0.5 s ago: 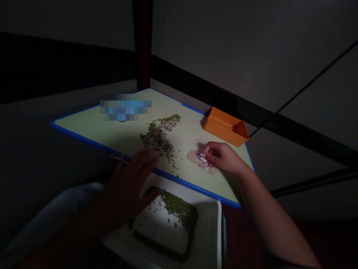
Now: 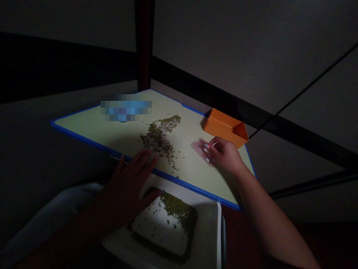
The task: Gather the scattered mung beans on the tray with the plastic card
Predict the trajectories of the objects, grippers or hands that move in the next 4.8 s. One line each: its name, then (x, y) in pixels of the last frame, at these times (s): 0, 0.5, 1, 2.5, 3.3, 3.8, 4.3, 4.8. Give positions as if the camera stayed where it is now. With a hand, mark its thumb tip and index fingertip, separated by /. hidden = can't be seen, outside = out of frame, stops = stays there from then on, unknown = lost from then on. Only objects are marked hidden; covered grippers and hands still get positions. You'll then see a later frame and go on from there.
clear pink plastic protractor card: (204, 151) (190, 150) (187, 159) (191, 170) (187, 163) (187, 167) (187, 170) (187, 174)
right hand: (208, 146)/(209, 148) (195, 145)/(193, 145) (189, 153)/(186, 153) (191, 164)/(191, 165) (188, 158)/(188, 158) (189, 161)/(186, 160) (189, 164)/(186, 164) (187, 167)/(187, 167)

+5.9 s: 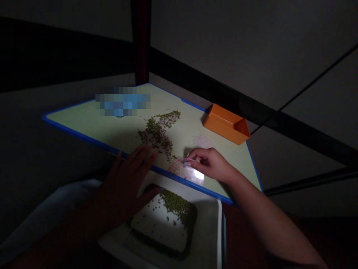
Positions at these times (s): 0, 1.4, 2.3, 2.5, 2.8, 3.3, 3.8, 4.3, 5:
clear pink plastic protractor card: (187, 171) (187, 170) (198, 150) (194, 154) (193, 158) (201, 162) stops
right hand: (187, 165)/(188, 165) (187, 166)/(189, 165) (200, 143)/(203, 146) (197, 148)/(199, 150) (194, 153)/(195, 154) (200, 156)/(204, 157) (198, 157)/(203, 158) (201, 153)/(204, 155) (200, 155)/(203, 157)

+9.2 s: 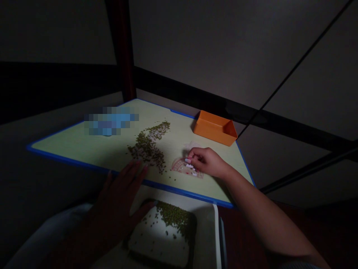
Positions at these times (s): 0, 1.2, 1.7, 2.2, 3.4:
clear pink plastic protractor card: (187, 168) (183, 169) (179, 164) (191, 151) (141, 156)
left hand: (152, 202)/(148, 170) (152, 202)/(147, 169) (152, 201)/(147, 169) (150, 199)/(146, 168) (142, 200)/(133, 172)
right hand: (187, 162)/(190, 164) (183, 163)/(184, 164) (181, 157)/(182, 158) (193, 145)/(195, 148) (142, 148)/(146, 151)

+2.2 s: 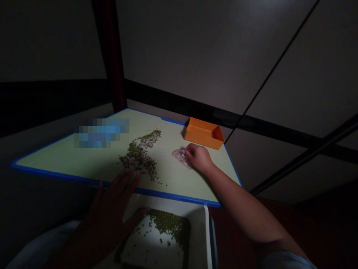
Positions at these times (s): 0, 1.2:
clear pink plastic protractor card: (182, 157) (133, 165)
left hand: (143, 207)/(139, 177) (135, 208)/(125, 182)
right hand: (184, 151)/(186, 154) (134, 157)/(138, 159)

